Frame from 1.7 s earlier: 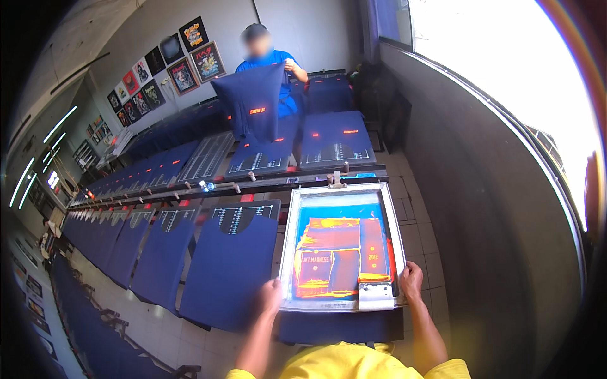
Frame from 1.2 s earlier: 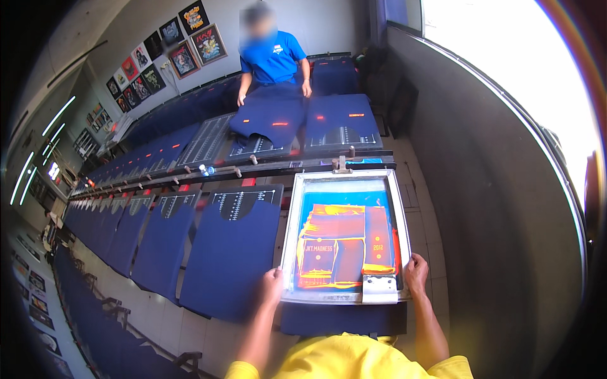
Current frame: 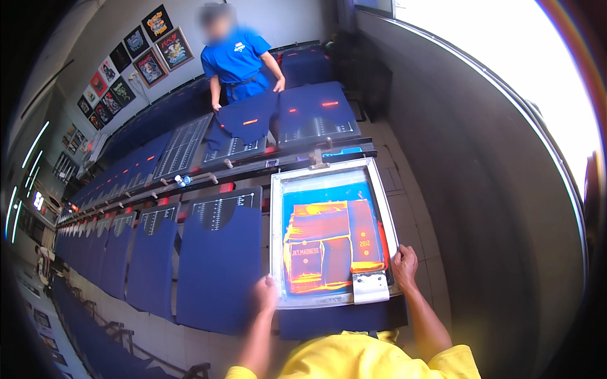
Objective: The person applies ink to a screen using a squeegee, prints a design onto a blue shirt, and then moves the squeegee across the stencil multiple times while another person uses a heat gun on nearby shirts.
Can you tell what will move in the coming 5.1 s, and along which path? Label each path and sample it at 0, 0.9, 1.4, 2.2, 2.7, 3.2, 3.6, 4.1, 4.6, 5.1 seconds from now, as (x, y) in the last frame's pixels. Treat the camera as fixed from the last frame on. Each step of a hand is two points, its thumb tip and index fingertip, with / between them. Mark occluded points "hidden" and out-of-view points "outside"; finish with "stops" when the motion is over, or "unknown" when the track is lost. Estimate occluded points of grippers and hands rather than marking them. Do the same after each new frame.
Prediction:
metal-handled squeegee: (371, 287) (372, 280) (371, 276) (362, 239) (363, 241) (367, 261) (372, 249) stops
left hand: (269, 275)/(271, 278) (336, 302)/(343, 310) (339, 304)/(347, 310) (357, 246)/(361, 236) (358, 248)/(359, 238) (361, 268)/(362, 257) (358, 252)/(360, 246) stops
right hand: (400, 252)/(399, 252) (383, 286)/(379, 276) (383, 279)/(378, 272) (377, 244)/(376, 237) (377, 244)/(376, 239) (380, 264)/(377, 255) (391, 260)/(392, 252) (383, 275)/(385, 273) (384, 273)/(386, 271) (397, 261)/(398, 261)

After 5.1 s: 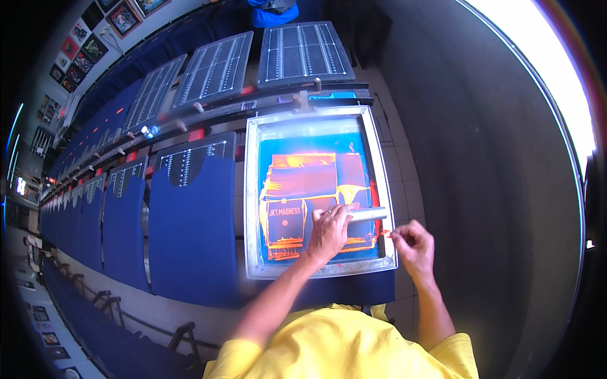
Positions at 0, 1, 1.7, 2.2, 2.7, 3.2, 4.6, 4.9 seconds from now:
metal-handled squeegee: (365, 214) (364, 214) (363, 216) (363, 218) (358, 219) (355, 190) (358, 226) (358, 240)
left hand: (348, 215)/(350, 208) (351, 218)/(352, 210) (352, 221)/(353, 212) (351, 226)/(352, 215) (347, 248)/(344, 227) (334, 271)/(342, 279) (346, 233)/(351, 219) (348, 248)/(353, 233)
right hand: (392, 235)/(393, 235) (365, 148)/(364, 145) (350, 143)/(352, 138) (361, 178)/(362, 169) (370, 226)/(367, 212) (364, 195)/(360, 185) (370, 224)/(371, 220) (372, 237)/(371, 234)

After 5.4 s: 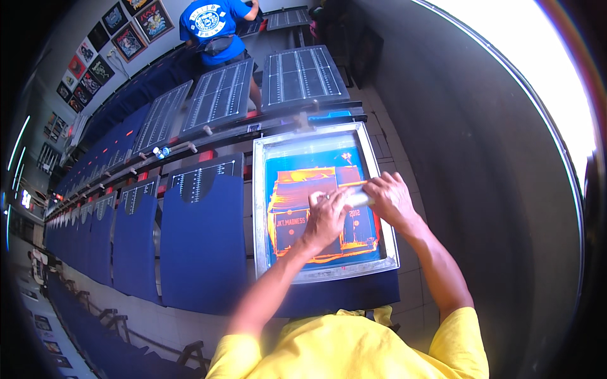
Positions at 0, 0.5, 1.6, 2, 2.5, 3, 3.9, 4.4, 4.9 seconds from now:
aluminium-framed printing screen: (321, 202) (321, 202) (319, 204) (318, 203) (319, 202) (304, 205) (220, 236) (211, 228) (209, 222)
metal-handled squeegee: (355, 196) (362, 262) (265, 281) stops
left hand: (346, 207)/(351, 193) (354, 283)/(356, 266) (266, 244)/(260, 234) (262, 245)/(259, 237) (253, 247)/(254, 241) (235, 252)/(234, 244) (171, 282)/(174, 276) (168, 258)/(170, 254) (163, 249)/(167, 245)
right hand: (370, 201)/(369, 194) (367, 279)/(368, 258) (400, 232)/(399, 227) (397, 226)/(397, 222) (392, 226)/(393, 222) (384, 233)/(383, 226) (296, 260)/(294, 250) (280, 258)/(281, 247) (276, 253)/(276, 241)

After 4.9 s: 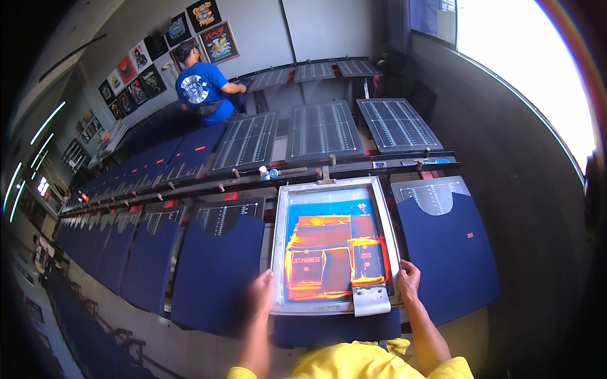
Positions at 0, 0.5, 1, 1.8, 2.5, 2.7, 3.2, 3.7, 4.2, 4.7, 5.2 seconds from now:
metal-handled squeegee: (371, 299) (371, 299) (371, 299) (371, 299) (363, 289) (367, 289) (369, 236) (373, 279) (370, 292) (364, 246) (365, 271)
left hand: (270, 274)/(269, 270) (269, 277)/(269, 272) (271, 279)/(270, 271) (277, 293)/(282, 290) (340, 309)/(350, 316) (341, 309)/(350, 316) (345, 312)/(350, 321) (346, 313)/(350, 322) (350, 301)/(351, 293) (353, 250)/(359, 243) (358, 274)/(360, 265)
right hand: (402, 271)/(399, 262) (403, 271)/(401, 262) (402, 271)/(400, 262) (391, 269)/(395, 259) (376, 298)/(371, 280) (379, 294)/(375, 282) (374, 242)/(371, 233) (378, 282)/(375, 271) (380, 294)/(375, 281) (374, 252)/(373, 244) (377, 272)/(375, 266)

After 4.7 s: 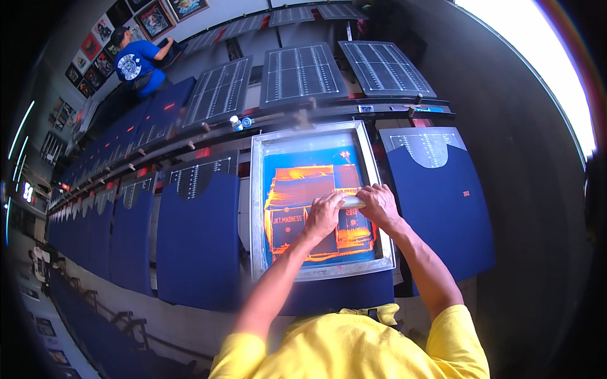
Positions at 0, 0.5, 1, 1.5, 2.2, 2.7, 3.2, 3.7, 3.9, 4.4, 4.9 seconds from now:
aluminium-framed printing screen: (318, 200) (318, 200) (318, 200) (318, 200) (318, 200) (317, 202) (318, 201) (295, 208) (256, 214) (199, 219) (199, 214)
metal-handled squeegee: (351, 201) (353, 228) (355, 257) (351, 198) (359, 261) (361, 267) stops
left hand: (339, 208)/(346, 199) (346, 236)/(348, 224) (346, 262)/(351, 249) (342, 199)/(344, 193) (350, 277)/(353, 264) (266, 245)/(262, 235) (256, 240)/(254, 233) (238, 250)/(237, 241) (205, 255)/(205, 246) (160, 245)/(164, 240) (162, 241)/(165, 235)
right hand: (364, 209)/(361, 200) (367, 232)/(365, 225) (371, 255)/(366, 249) (363, 201)/(362, 194) (362, 278)/(364, 256) (393, 236)/(395, 224) (390, 225)/(390, 214) (397, 237)/(387, 221) (350, 249)/(346, 229) (252, 243)/(258, 229) (246, 239)/(256, 226)

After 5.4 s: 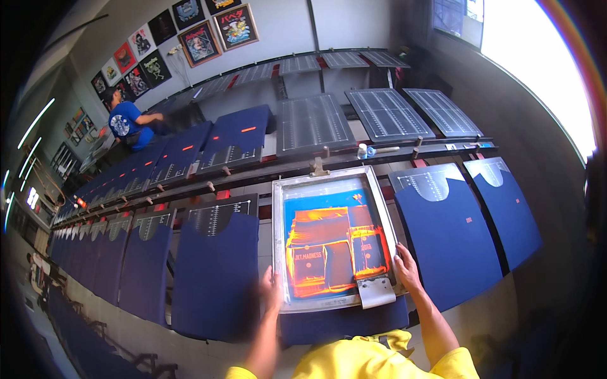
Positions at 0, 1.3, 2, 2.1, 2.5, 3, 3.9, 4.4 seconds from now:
metal-handled squeegee: (377, 292) (366, 226) (373, 285) (372, 288) (362, 236) (365, 260) (362, 230) (370, 282)
left hand: (275, 273)/(269, 266) (350, 306)/(355, 316) (350, 303)/(352, 304) (357, 297)/(357, 286) (356, 242)/(356, 234) (360, 266)/(360, 255) (356, 232)/(356, 225) (365, 290)/(366, 276)
right hand: (395, 259)/(397, 247) (373, 232)/(371, 225) (384, 287)/(379, 277) (385, 286)/(379, 278) (373, 241)/(372, 236) (379, 261)/(375, 257) (374, 234)/(373, 228) (382, 281)/(377, 275)

